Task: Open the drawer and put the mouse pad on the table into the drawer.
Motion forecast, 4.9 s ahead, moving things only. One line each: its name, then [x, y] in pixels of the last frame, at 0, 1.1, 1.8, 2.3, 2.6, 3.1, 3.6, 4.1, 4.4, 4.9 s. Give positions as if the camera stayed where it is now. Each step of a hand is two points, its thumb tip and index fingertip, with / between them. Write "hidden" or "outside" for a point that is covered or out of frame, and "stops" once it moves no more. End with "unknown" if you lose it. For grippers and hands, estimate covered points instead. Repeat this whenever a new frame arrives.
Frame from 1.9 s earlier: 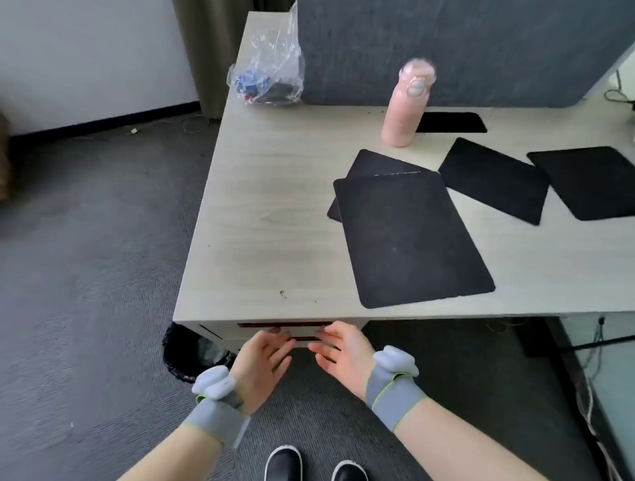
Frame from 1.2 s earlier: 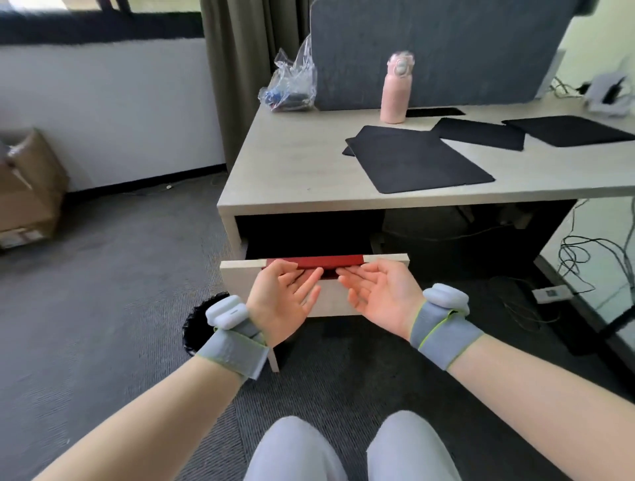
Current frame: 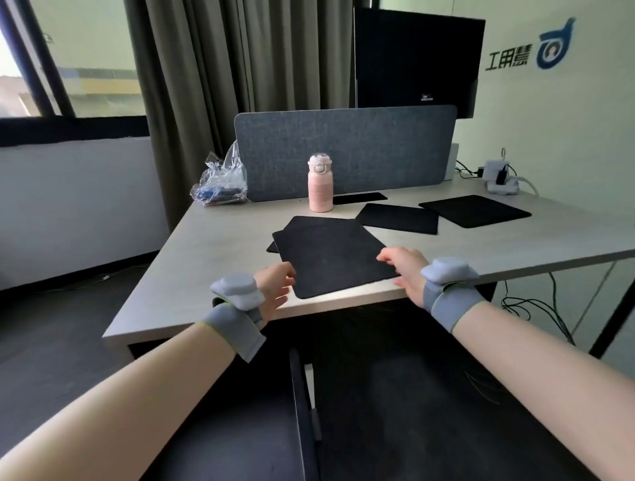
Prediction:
light wood drawer with red handle: [233, 436] [233, 436] [233, 436] [233, 436] [233, 436] outside [239, 419] [241, 363] [240, 355] [243, 347]
black mouse pad: [332, 258] [263, 360] [187, 467] [210, 438] outside outside hidden hidden hidden hidden
left hand: [293, 275]/[299, 278] [136, 357]/[169, 333] [54, 479]/[97, 430] [135, 427]/[153, 404] [110, 461]/[139, 447] outside [129, 459]/[134, 468] [167, 359]/[172, 369] [178, 337]/[190, 339] [166, 377]/[169, 377]
right hand: [377, 257]/[376, 260] [346, 352]/[328, 365] [293, 454]/[270, 436] [270, 410]/[277, 397] [244, 448]/[230, 466] outside [246, 423]/[229, 441] [266, 344]/[268, 342] [257, 325]/[261, 323] [258, 335]/[265, 331]

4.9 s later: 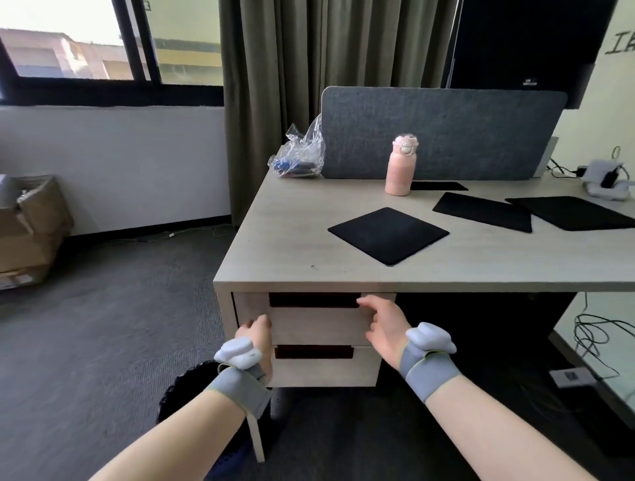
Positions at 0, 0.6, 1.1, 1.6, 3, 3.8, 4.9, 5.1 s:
light wood drawer with red handle: [316, 366] [313, 363] [313, 442] outside hidden hidden outside outside
black mouse pad: [388, 234] [388, 234] [388, 234] [388, 234] [389, 236] [376, 250] [325, 367] [306, 422]
left hand: [266, 324]/[263, 325] [295, 353]/[301, 349] [293, 414]/[290, 422] outside [346, 225]/[336, 219] [346, 228]/[341, 220] [257, 279]/[256, 277] [246, 303]/[238, 341]
right hand: [353, 301]/[356, 299] [336, 346]/[334, 348] [338, 431]/[335, 430] outside [421, 240]/[428, 237] [416, 243]/[421, 233] [425, 328]/[424, 335] [384, 374]/[389, 383]

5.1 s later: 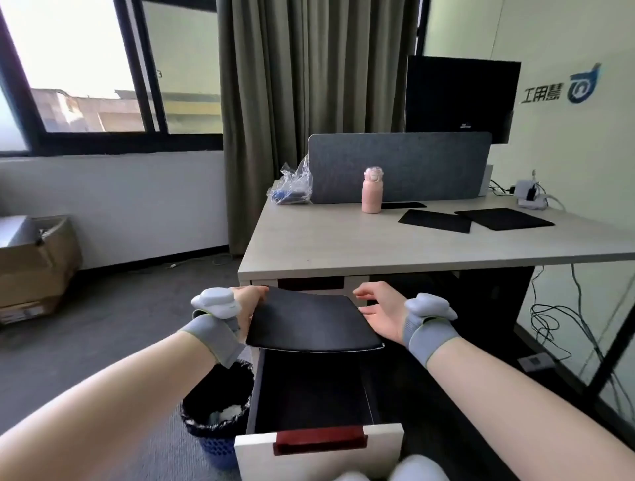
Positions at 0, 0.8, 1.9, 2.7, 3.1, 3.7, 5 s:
black mouse pad: [311, 321] [311, 385] [325, 396] stops
black mouse pad: [436, 220] [436, 220] [436, 220] [436, 220] [436, 220] [436, 220] [447, 191]
left hand: [275, 255]/[264, 294] [283, 357]/[282, 359] [363, 284]/[376, 278] [432, 127]/[434, 136] [471, 163]/[470, 167] [443, 209]/[444, 204] [425, 197]/[416, 205]
right hand: [354, 295]/[356, 297] [331, 347]/[333, 356] [388, 263]/[379, 278] [467, 111]/[462, 112] [497, 152]/[494, 157] [455, 189]/[453, 199] [463, 178]/[458, 186]

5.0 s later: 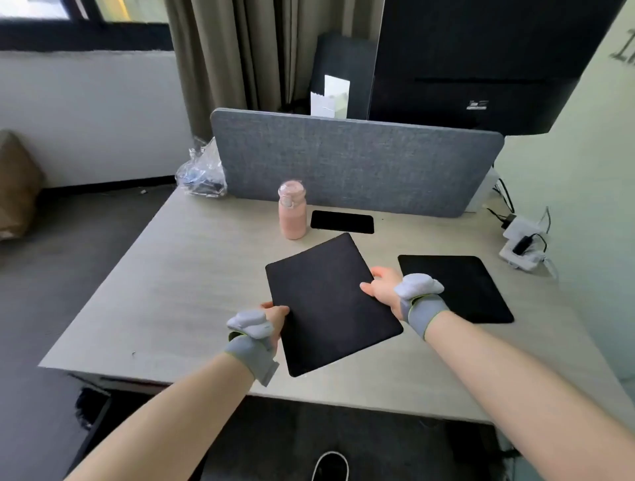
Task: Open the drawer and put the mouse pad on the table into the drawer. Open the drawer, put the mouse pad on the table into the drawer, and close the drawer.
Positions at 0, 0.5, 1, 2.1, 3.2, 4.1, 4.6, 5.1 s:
black mouse pad: [330, 303] [171, 433] outside [137, 480] stops
black mouse pad: [457, 288] [457, 288] [457, 288] [457, 288] [457, 288] [448, 294] [437, 306] [400, 304]
right hand: [362, 287]/[361, 285] [208, 415]/[204, 421] outside [98, 395]/[94, 415] [491, 333]/[490, 338] [466, 315]/[466, 316] [468, 316]/[473, 319] [458, 316]/[453, 303]

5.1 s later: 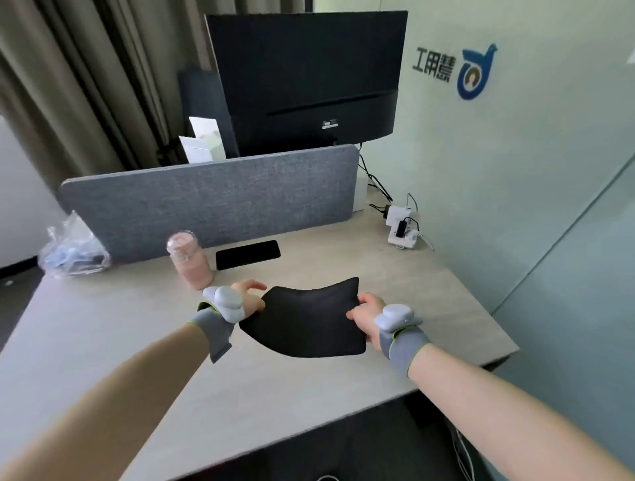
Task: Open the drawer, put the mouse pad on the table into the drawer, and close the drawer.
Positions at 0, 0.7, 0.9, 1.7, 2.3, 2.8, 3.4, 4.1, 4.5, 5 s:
black mouse pad: [308, 320] outside outside outside outside outside outside outside stops
left hand: [257, 308]/[267, 294] outside outside outside outside outside outside outside outside outside
right hand: [351, 316]/[347, 305] outside outside outside outside outside outside outside outside outside

